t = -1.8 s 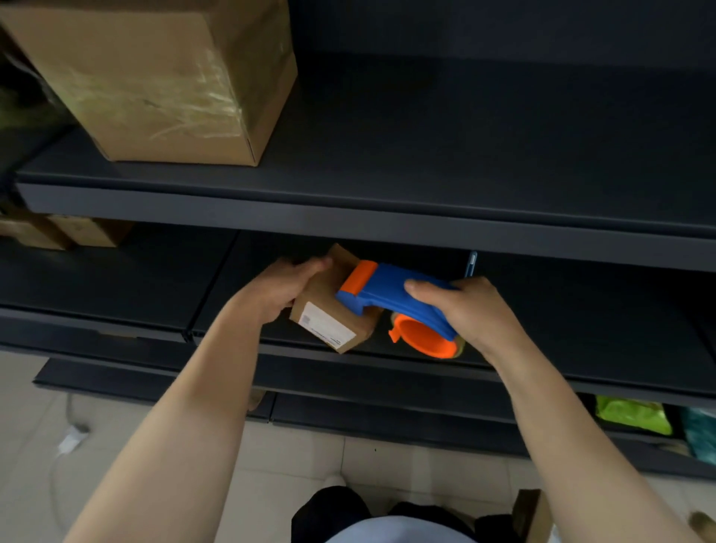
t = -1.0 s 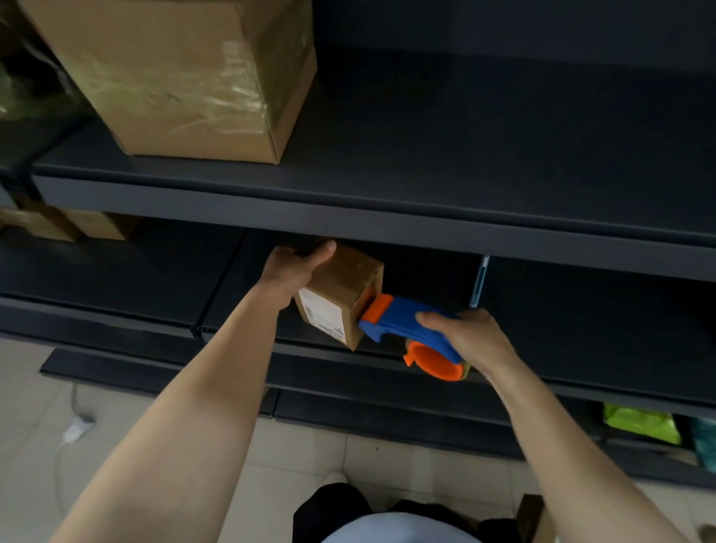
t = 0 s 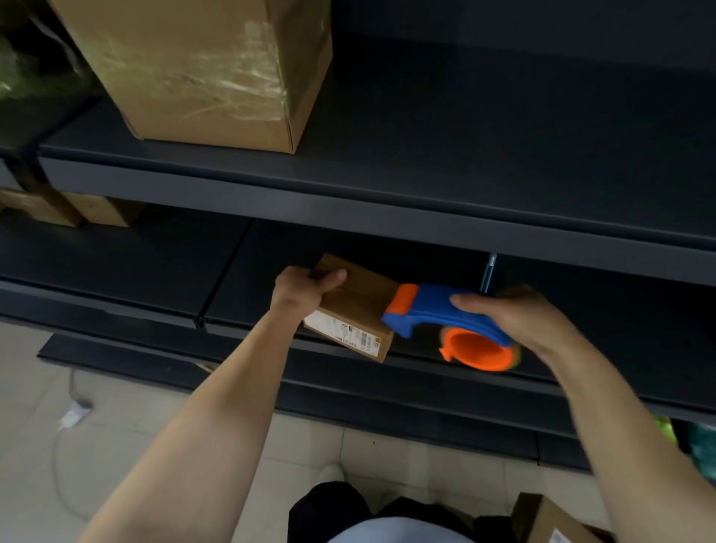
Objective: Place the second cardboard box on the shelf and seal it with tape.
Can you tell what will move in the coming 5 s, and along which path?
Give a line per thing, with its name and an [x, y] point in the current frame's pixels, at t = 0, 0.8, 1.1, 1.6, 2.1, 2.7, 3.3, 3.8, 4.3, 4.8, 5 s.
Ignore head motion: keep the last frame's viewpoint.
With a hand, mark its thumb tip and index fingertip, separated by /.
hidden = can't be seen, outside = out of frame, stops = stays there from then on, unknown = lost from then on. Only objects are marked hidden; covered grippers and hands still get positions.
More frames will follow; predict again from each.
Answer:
small cardboard box with white label: [350, 308] [358, 308] [359, 308] [357, 307] [360, 306] [360, 306] [363, 310] [365, 312] [377, 295] [374, 288] [392, 287]
blue and orange tape dispenser: [452, 321] [537, 321] [560, 326] stops
left hand: [345, 270]/[324, 288] [348, 270]/[326, 292] [348, 271]/[327, 294] [341, 267]/[326, 290] [310, 256]/[315, 289] [316, 259]/[322, 289] [338, 263]/[325, 288] [348, 276]/[328, 278] [385, 259]/[365, 283] [383, 249]/[354, 240] [425, 292]/[422, 265]
right hand: [449, 298]/[469, 319] [521, 316]/[541, 345] [514, 319]/[563, 314] [375, 283]/[394, 293] [408, 284]/[404, 294] [406, 289]/[405, 294] [408, 289]/[397, 287] [411, 295]/[399, 293] [392, 271]/[428, 253] [399, 291]/[420, 257] [391, 321]/[425, 284]

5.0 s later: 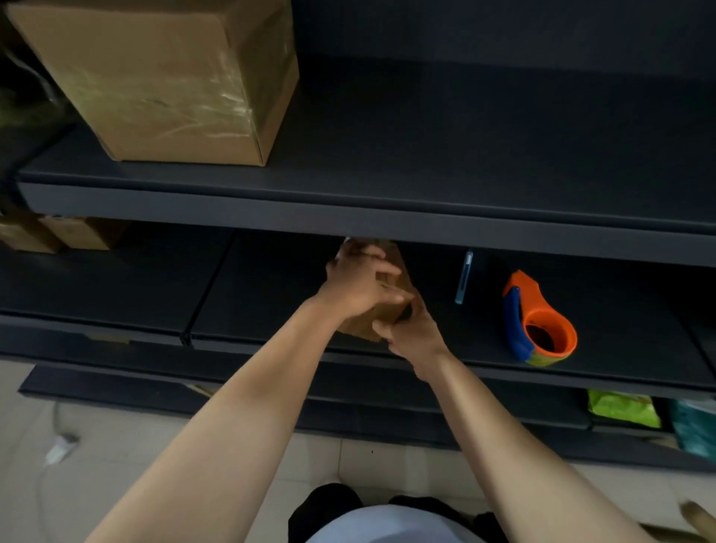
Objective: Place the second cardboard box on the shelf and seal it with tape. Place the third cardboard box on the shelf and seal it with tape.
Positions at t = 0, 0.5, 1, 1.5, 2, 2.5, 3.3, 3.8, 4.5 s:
small cardboard box with white label: [371, 289] [398, 284] [384, 305] [388, 317] [351, 399] [372, 109] [390, 65] [378, 101] [378, 101]
left hand: [402, 291]/[398, 266] [412, 325]/[431, 295] [401, 356]/[360, 300] [383, 355]/[350, 307] [322, 462]/[275, 344] [329, 201]/[304, 50] [372, 104]/[302, 26] unknown
right hand: [373, 321]/[404, 284] [393, 327]/[423, 291] [384, 349]/[417, 301] [391, 348]/[406, 312] [349, 467]/[415, 368] [373, 203]/[487, 52] [387, 94]/[460, 53] unknown

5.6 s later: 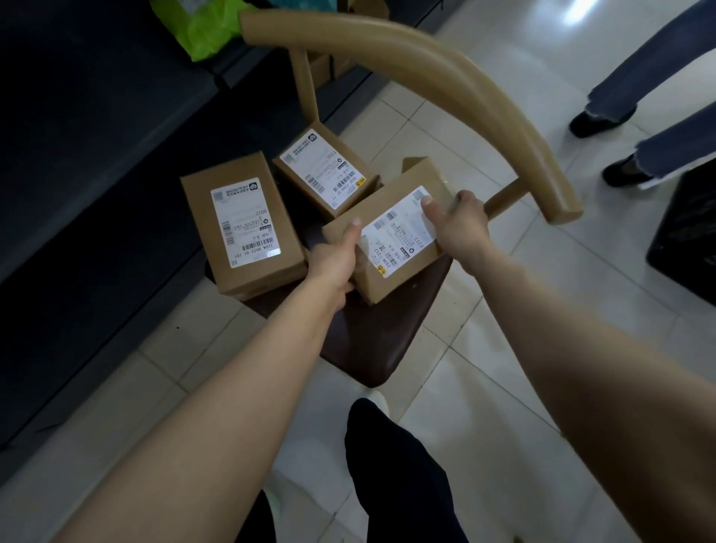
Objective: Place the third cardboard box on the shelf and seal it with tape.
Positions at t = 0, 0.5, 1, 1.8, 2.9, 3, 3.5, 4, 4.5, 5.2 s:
oblong cardboard box with white label: [394, 231] [236, 137] hidden hidden hidden hidden hidden hidden hidden hidden
left hand: [360, 217]/[348, 241] [89, 78]/[172, 161] unknown
right hand: [420, 189]/[444, 202] [330, 32]/[443, 43] unknown

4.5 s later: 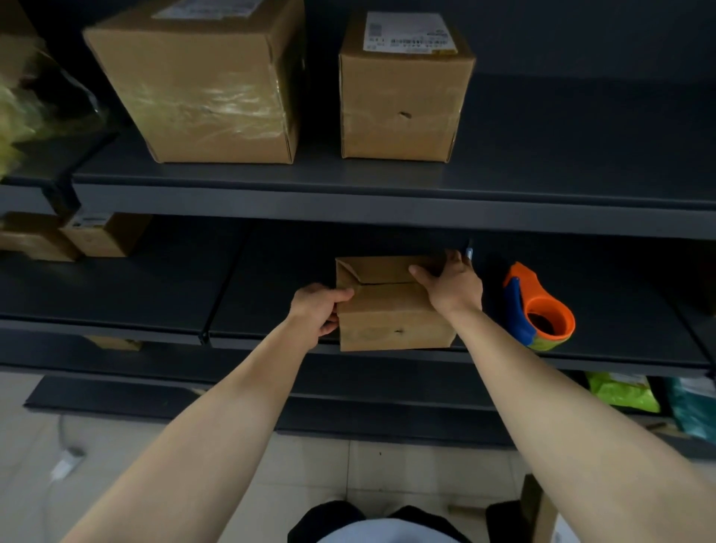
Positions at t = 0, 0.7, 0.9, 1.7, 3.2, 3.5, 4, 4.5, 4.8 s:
blue and orange tape dispenser: [537, 308] [537, 308] [537, 308] [537, 308] [494, 279] [467, 287] [445, 276] [467, 276] [468, 273]
left hand: [355, 292]/[343, 296] [340, 268]/[335, 281] [341, 273]/[338, 284] [342, 265]/[340, 283] [353, 266]/[349, 274] [348, 234]/[350, 243] [386, 250]/[395, 260] [354, 249]/[368, 257] [368, 259]/[365, 262]
right hand: [413, 261]/[449, 245] [414, 265]/[448, 255] [415, 266]/[451, 255] [416, 268]/[450, 259] [515, 291]/[521, 300] [488, 269]/[498, 291] [460, 251]/[470, 274] [473, 254]/[482, 268] [469, 255]/[476, 257]

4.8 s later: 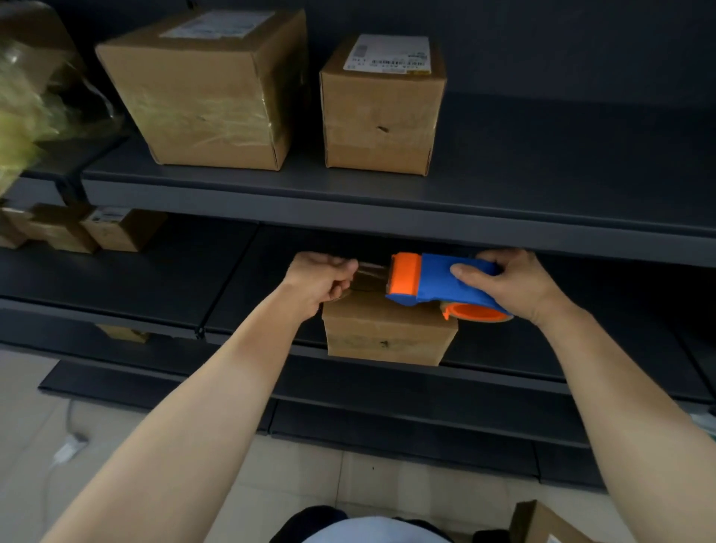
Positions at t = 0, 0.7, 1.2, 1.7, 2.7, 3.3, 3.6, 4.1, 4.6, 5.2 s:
blue and orange tape dispenser: [450, 286] [508, 298] [503, 300] [502, 300] [502, 302] [520, 320] [526, 329] [525, 329] [521, 319] [498, 322]
left hand: [354, 266]/[352, 269] [324, 274]/[320, 280] [328, 282]/[327, 292] [313, 264]/[303, 273] [367, 276]/[338, 287] [360, 272]/[340, 284] [364, 278]/[344, 286] [354, 274]/[342, 289] [348, 262]/[330, 273] [439, 282]/[449, 291]
right hand: [450, 267]/[460, 271] [501, 275]/[515, 269] [499, 280]/[510, 275] [498, 276]/[509, 272] [481, 295]/[506, 293] [504, 317]/[532, 320] [433, 295]/[443, 304] [504, 345]/[521, 355] [518, 353]/[521, 346] [518, 336]/[504, 343]

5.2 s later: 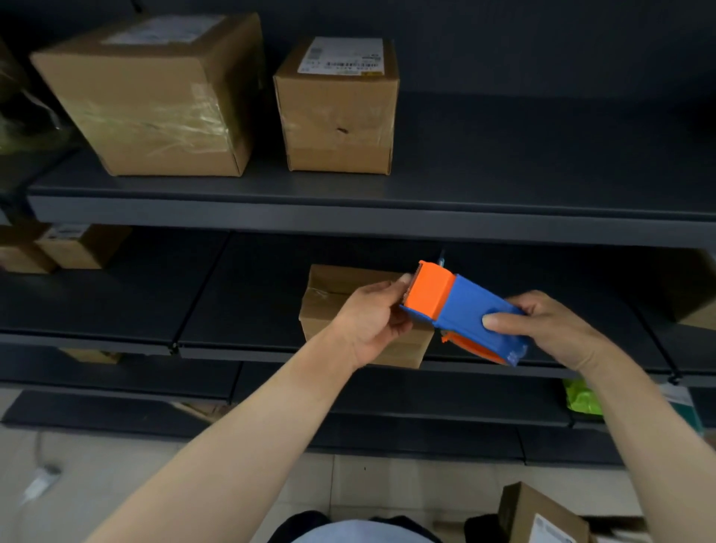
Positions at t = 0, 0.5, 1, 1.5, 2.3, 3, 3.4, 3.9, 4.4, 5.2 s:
blue and orange tape dispenser: [467, 313] [489, 300] [532, 303] [504, 313] [483, 315] [489, 306] [423, 282] [370, 275] [422, 319] [418, 323]
oblong cardboard box with white label: [360, 313] [360, 313] [360, 313] [373, 312] [366, 308] [379, 302] [353, 304] [328, 308] [336, 300] [337, 302]
left hand: [410, 278]/[421, 286] [386, 277]/[390, 277] [365, 274]/[359, 278] [363, 280]/[351, 288] [434, 319]/[389, 268] [414, 328]/[403, 244] [343, 291]/[356, 259] [319, 233]/[309, 248] [319, 231]/[299, 244] [371, 270]/[331, 261]
right hand: [487, 325]/[475, 333] [502, 303]/[508, 316] [528, 293]/[532, 303] [492, 301]/[507, 310] [471, 303]/[487, 308] [488, 295]/[493, 309] [411, 257]/[432, 270] [362, 249]/[391, 272] [412, 300]/[436, 327] [413, 300]/[434, 333]

